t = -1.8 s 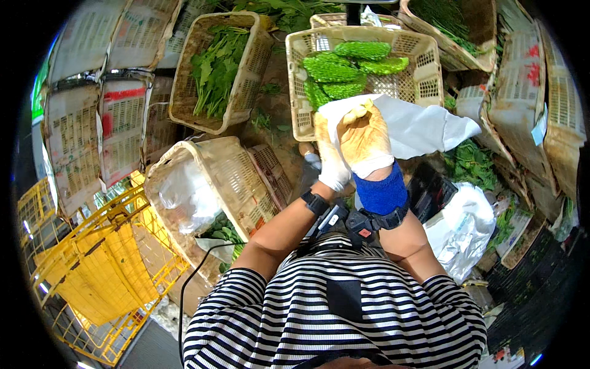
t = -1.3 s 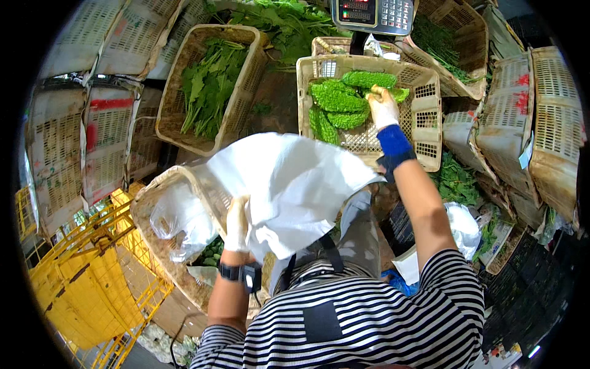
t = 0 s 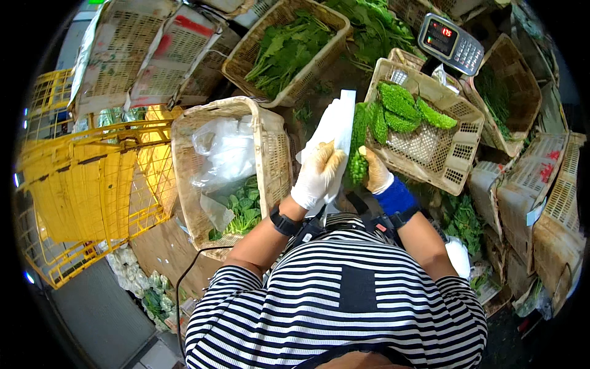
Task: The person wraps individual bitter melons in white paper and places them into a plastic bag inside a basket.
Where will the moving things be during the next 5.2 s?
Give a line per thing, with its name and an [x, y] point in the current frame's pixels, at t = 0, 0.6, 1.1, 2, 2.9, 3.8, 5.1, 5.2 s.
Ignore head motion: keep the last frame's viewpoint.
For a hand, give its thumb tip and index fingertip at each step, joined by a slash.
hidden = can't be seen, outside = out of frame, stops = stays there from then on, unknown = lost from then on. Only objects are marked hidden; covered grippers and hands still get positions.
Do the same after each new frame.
white paper sheet: [332, 134] [338, 135] [331, 120] [338, 125] [340, 141] [324, 136] [203, 187] [204, 180]
left hand: [335, 154]/[337, 151] [331, 136]/[346, 134] [336, 122]/[343, 108] [332, 123]/[349, 112] [308, 132]/[349, 115] [314, 139]/[298, 109] [219, 163]/[211, 164] [220, 157]/[213, 158]
right hand: [365, 147]/[348, 147] [355, 127]/[344, 128] [333, 156]/[348, 114] [345, 141]/[358, 109] [343, 135]/[340, 120] [319, 118]/[322, 114] [313, 125]/[312, 118] [316, 125]/[314, 118]

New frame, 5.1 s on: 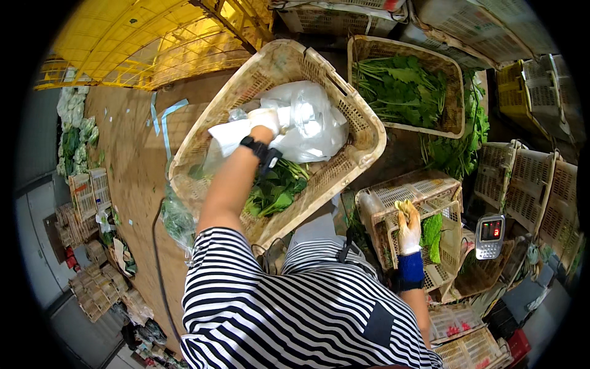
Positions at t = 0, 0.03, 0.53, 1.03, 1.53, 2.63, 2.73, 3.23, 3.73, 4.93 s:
white paper sheet: [242, 131] [248, 125] [270, 117] hidden hidden hidden hidden hidden hidden hidden
white paper sheet: hidden hidden hidden hidden [330, 314] [325, 310] [328, 314] [381, 324] [369, 246] [420, 239]
thick green bitter melon: [432, 227] [432, 227] [432, 227] [432, 227] [432, 227] [432, 227] [432, 227] [432, 227] [431, 224] [409, 242]
left hand: [282, 129]/[271, 119] [287, 123]/[277, 114] [284, 124]/[283, 111] [388, 152]/[394, 132] [393, 277]/[402, 270] [380, 281]/[386, 277] [379, 284]/[384, 279] [369, 316]/[386, 303] [357, 235]/[357, 229] [403, 245]/[416, 237]
right hand: [400, 214]/[403, 205] [401, 215]/[403, 206] [398, 232]/[401, 226] [353, 291]/[352, 289] [316, 308]/[314, 308] [316, 306]/[316, 304] [323, 310]/[323, 306] [391, 310]/[390, 309] [421, 237]/[435, 238] [398, 262]/[399, 240]

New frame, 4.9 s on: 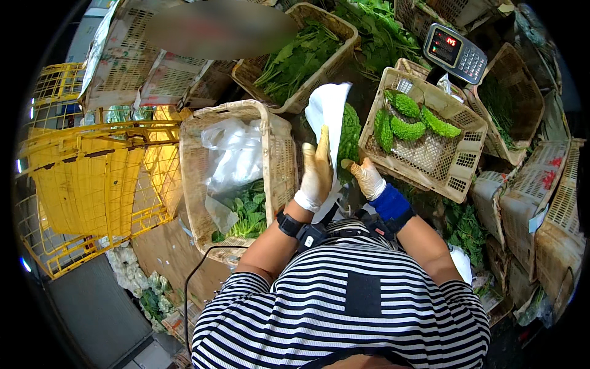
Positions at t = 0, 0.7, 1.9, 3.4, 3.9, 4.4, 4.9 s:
white paper sheet: [327, 125] [336, 133] [328, 137] [337, 129] [314, 134] [211, 193] [216, 170]
clear plastic bag: [232, 155] [232, 155] [232, 155] [232, 155] [232, 155] [232, 155] [212, 154]
left hand: [306, 144]/[331, 128] [332, 135]/[340, 130] [314, 135]/[340, 125] [335, 129]/[330, 117] [291, 144]/[307, 121] [213, 194]/[207, 188] [231, 150]/[225, 137]
right hand: [348, 162]/[345, 147] [343, 157]/[351, 147] [337, 144]/[346, 115] [343, 136]/[355, 112] [329, 127]/[329, 116] [225, 161]/[220, 123] [218, 134]/[218, 136]

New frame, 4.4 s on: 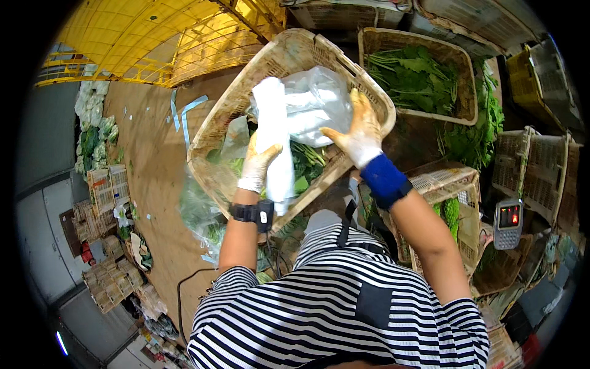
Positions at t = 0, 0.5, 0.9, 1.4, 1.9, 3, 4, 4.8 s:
white paper sheet: [275, 140] [277, 100] [305, 101] hidden hidden hidden hidden hidden
white paper sheet: hidden hidden hidden hidden [350, 311] [344, 308] [418, 305] [354, 202]
clear plastic bag: [313, 106] [306, 99] [318, 93] [326, 114] stops
left hand: [281, 147]/[272, 128] [310, 99]/[316, 82] [308, 90]/[297, 85] [293, 113]/[282, 106] [428, 226]/[434, 217] [397, 260]/[401, 255] [398, 291]/[419, 278] [342, 186]/[342, 182]
right hand: [326, 130]/[358, 92] [337, 92]/[331, 89] [344, 109]/[341, 98] [409, 229]/[409, 220] [340, 308]/[337, 307] [336, 306]/[336, 304] [434, 288]/[437, 285] [442, 241]/[454, 230]

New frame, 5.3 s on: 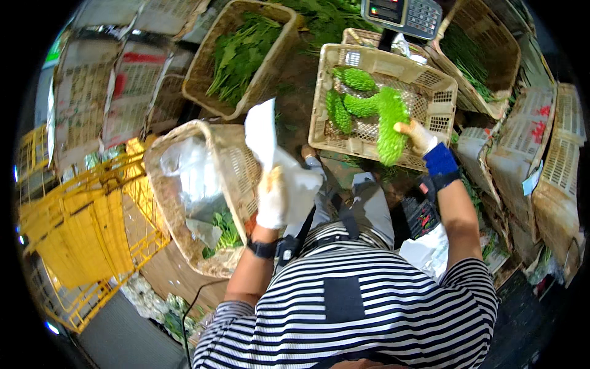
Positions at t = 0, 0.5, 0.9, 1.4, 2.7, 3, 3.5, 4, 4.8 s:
white paper sheet: [279, 166] [294, 159] [290, 154] [239, 124] [260, 139] [276, 144] [261, 133] [227, 137] [192, 206]
left hand: [277, 171]/[283, 173] [289, 165]/[280, 151] [279, 149]/[294, 134] [242, 140]/[272, 113] [229, 137]/[264, 103] [242, 139]/[273, 110] [246, 133]/[274, 108] [240, 137]/[253, 118] [195, 210]/[208, 188]
right hand: [395, 127]/[387, 118] [316, 150]/[307, 137] [298, 138]/[287, 126] [266, 151]/[273, 108] [277, 146]/[281, 116] [288, 133]/[290, 120] [267, 158]/[279, 113] [255, 154]/[238, 118] [203, 194]/[207, 186]

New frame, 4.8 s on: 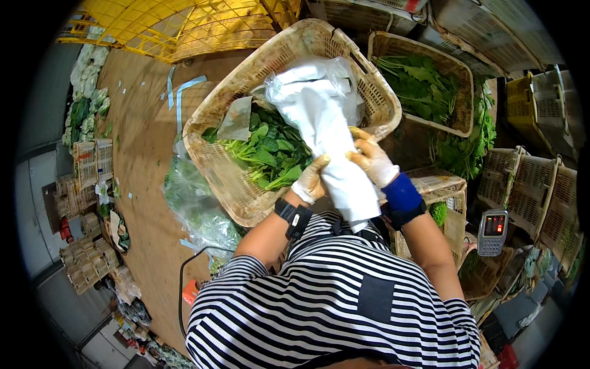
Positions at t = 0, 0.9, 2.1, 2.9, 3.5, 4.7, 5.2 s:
white paper sheet: [334, 152] [310, 98] [327, 94] hidden hidden hidden hidden
white paper sheet: hidden hidden hidden [326, 308] [354, 320] [369, 176] [375, 195]
green bitter melon: hidden hidden hidden [415, 241] [415, 241] [414, 204] [419, 226]
clear plastic bag: [312, 90] [321, 95] [327, 100] stops
left hand: [327, 156]/[341, 148] [309, 114]/[310, 94] [301, 106]/[303, 104] [372, 263]/[376, 259] [367, 282]/[372, 277] [350, 168]/[350, 166] [380, 185]/[383, 182]
right hand: [347, 156]/[349, 151] [376, 83]/[367, 83] [418, 174]/[410, 162] [321, 295]/[320, 298] [357, 307]/[359, 302] [401, 213]/[417, 212] [416, 233]/[420, 228]

